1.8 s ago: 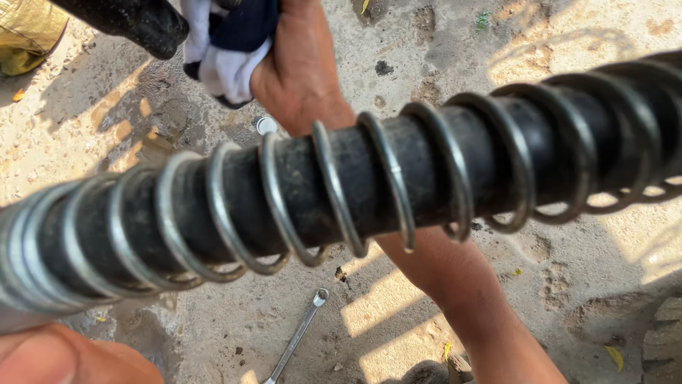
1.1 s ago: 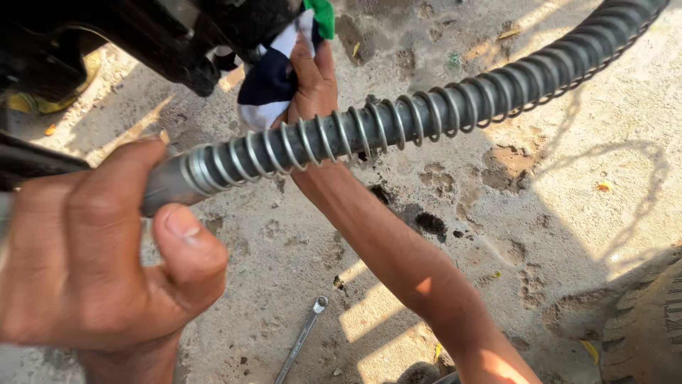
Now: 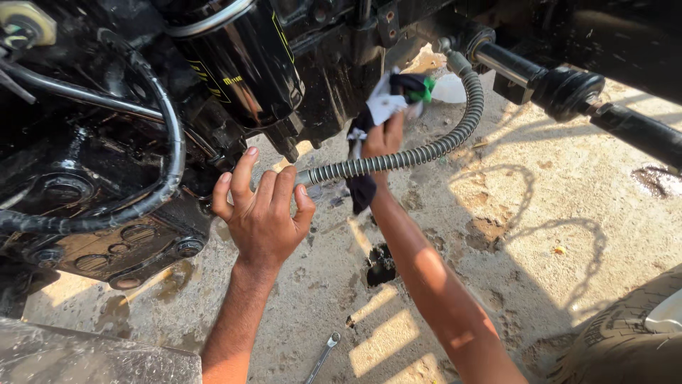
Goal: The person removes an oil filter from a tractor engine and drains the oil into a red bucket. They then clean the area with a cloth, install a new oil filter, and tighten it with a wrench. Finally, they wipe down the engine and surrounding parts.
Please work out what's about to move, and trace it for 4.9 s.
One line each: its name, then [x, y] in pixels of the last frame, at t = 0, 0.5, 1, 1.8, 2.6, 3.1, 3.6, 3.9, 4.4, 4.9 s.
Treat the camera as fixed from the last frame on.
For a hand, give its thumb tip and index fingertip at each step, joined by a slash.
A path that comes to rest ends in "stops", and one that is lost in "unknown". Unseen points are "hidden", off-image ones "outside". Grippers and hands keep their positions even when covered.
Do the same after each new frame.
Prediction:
navy, white and green cloth: [382, 115] [328, 150] [341, 149] [406, 347] [403, 372] outside [196, 216] outside outside hidden
silver wrench: [322, 358] [322, 358] [322, 358] [309, 373] outside outside outside outside hidden hidden
left hand: [298, 183]/[290, 170] [298, 187]/[289, 173] [299, 183]/[288, 168] outside outside outside outside outside outside unknown
right hand: [373, 119]/[377, 101] [341, 147]/[331, 142] [342, 139]/[333, 141] [407, 320]/[390, 316] [400, 359]/[388, 346] outside [255, 18]/[294, 10] outside outside unknown

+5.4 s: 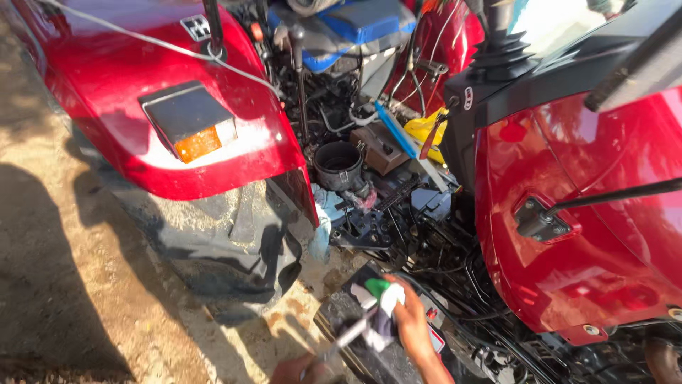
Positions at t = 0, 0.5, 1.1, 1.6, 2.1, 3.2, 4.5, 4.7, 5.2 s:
navy, white and green cloth: [378, 307] [399, 243] [426, 220] [419, 221] [420, 231] [383, 247] [384, 296] [369, 275] [325, 249]
silver wrench: [346, 336] [344, 197] [410, 131] [405, 158] [405, 109] stops
green and yellow screwdriver: hidden hidden [452, 127] [452, 127] [452, 127] hidden [469, 232] [444, 222] [368, 271]
left hand: [328, 355]/[325, 352] [338, 271]/[333, 269] [412, 238]/[416, 235] [397, 272]/[401, 278] [387, 221]/[394, 223] [385, 226]/[392, 232] [388, 284]/[395, 283] [377, 260]/[385, 260] [325, 252]/[325, 244]
right hand: [393, 297]/[388, 280] [412, 219]/[406, 205] [429, 202]/[431, 199] [424, 220]/[423, 216] [439, 228]/[434, 222] [435, 263]/[430, 263] [475, 262]/[471, 262] [457, 262]/[451, 264] [372, 343]/[374, 343]

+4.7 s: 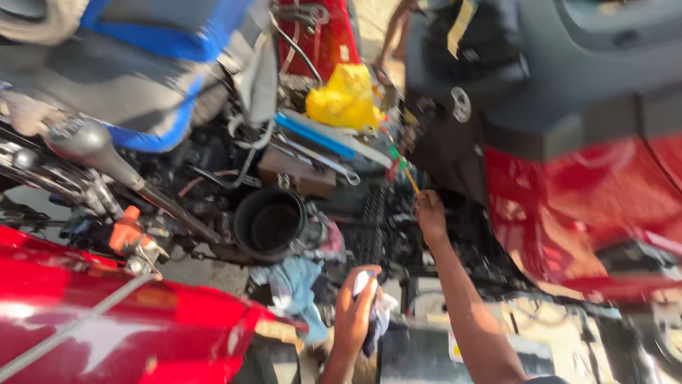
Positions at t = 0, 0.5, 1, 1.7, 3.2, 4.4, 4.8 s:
navy, white and green cloth: [375, 309] [268, 257] [251, 259] outside [576, 279] [570, 299] [576, 298]
light blue rag: [293, 290] [293, 290] [265, 268] outside outside [596, 239] [627, 234]
green and yellow screwdriver: [405, 169] [364, 297] [355, 303] [478, 334] hidden hidden hidden
left hand: [372, 284]/[378, 275] [270, 262]/[264, 252] [251, 253]/[248, 251] outside [575, 278]/[575, 270] [564, 294]/[566, 288] [571, 293]/[572, 286]
right hand: [423, 194]/[417, 198] [388, 330]/[387, 326] [368, 330]/[374, 329] outside/[405, 366] [598, 260]/[597, 249] [516, 231]/[511, 227] [524, 223]/[523, 217]

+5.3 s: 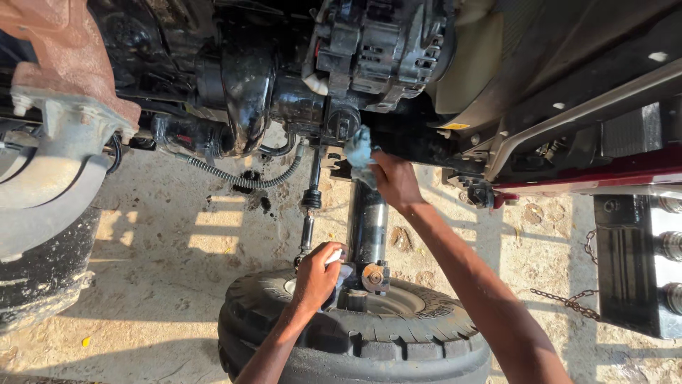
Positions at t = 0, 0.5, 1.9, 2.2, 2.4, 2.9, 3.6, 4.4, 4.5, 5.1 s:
navy, white and green cloth: [339, 269] [339, 274] [321, 284] [315, 286] [310, 289] [266, 338] outside outside outside outside
light blue rag: [360, 155] [320, 174] [357, 161] [323, 214] [307, 183] [328, 235] [262, 306] outside outside outside
left hand: [334, 258]/[343, 246] [335, 265]/[344, 251] [316, 277]/[324, 263] [310, 279]/[319, 263] [303, 281]/[312, 262] [258, 326]/[264, 306] [222, 368]/[215, 344] outside outside outside
right hand: [378, 157]/[374, 149] [353, 167]/[346, 156] [361, 179]/[357, 181] [327, 200]/[327, 197] [319, 189]/[312, 179] [331, 229]/[322, 231] [268, 315]/[250, 306] outside outside outside

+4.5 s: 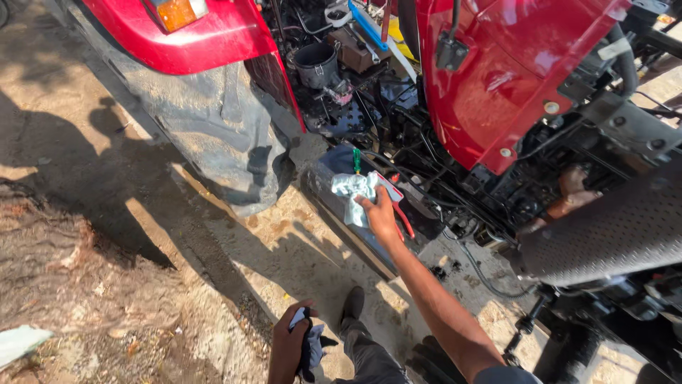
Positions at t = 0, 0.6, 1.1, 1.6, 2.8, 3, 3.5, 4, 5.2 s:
navy, white and green cloth: [311, 343] [328, 234] [415, 212] [447, 239] [312, 274] [336, 273] [457, 332] outside outside
light blue rag: [355, 194] [311, 198] [311, 198] [311, 198] [311, 198] [311, 198] [311, 198] [311, 198] hidden
red-handled pliers: [401, 217] [401, 217] [401, 217] [401, 217] [360, 219] [377, 227] [527, 363] outside outside
left hand: [305, 321]/[310, 302] [326, 206]/[329, 202] [413, 209]/[428, 195] [443, 253]/[466, 239] [319, 233]/[333, 245] [341, 236]/[357, 245] [492, 350]/[506, 355] outside [651, 383]/outside
right hand: [356, 199]/[365, 192] [345, 208]/[339, 214] [387, 226]/[409, 214] [418, 270]/[446, 261] [354, 247]/[367, 226] [367, 252]/[378, 242] [491, 383]/[482, 358] outside outside

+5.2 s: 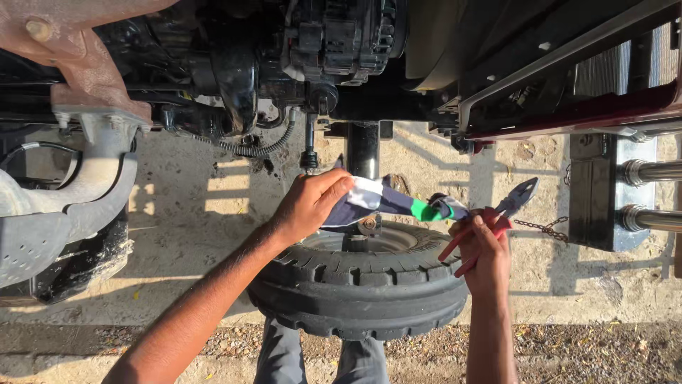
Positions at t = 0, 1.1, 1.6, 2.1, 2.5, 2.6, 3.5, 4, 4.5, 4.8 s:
navy, white and green cloth: [378, 201] [328, 151] [336, 148] [328, 137] [327, 137] [324, 140] [328, 127] [330, 125] [365, 122] [375, 131]
red-handled pliers: [492, 222] [342, 202] [329, 190] [330, 182] [326, 183] [321, 191] [323, 184] [326, 180] [389, 160] [394, 162]
left hand: [349, 184]/[351, 186] [327, 140]/[327, 142] [329, 131]/[333, 147] [315, 124]/[327, 142] [332, 135]/[338, 146] [333, 141]/[338, 149] [338, 134]/[344, 145] [337, 130]/[346, 137] [358, 109]/[369, 107] [374, 114]/[398, 137]
right hand: [480, 221]/[479, 213] [347, 196]/[324, 180] [348, 191]/[309, 200] [338, 181]/[308, 199] [336, 185]/[302, 198] [330, 192]/[291, 195] [332, 186]/[301, 202] [335, 177]/[306, 196] [386, 147]/[364, 182] [398, 154]/[380, 173]

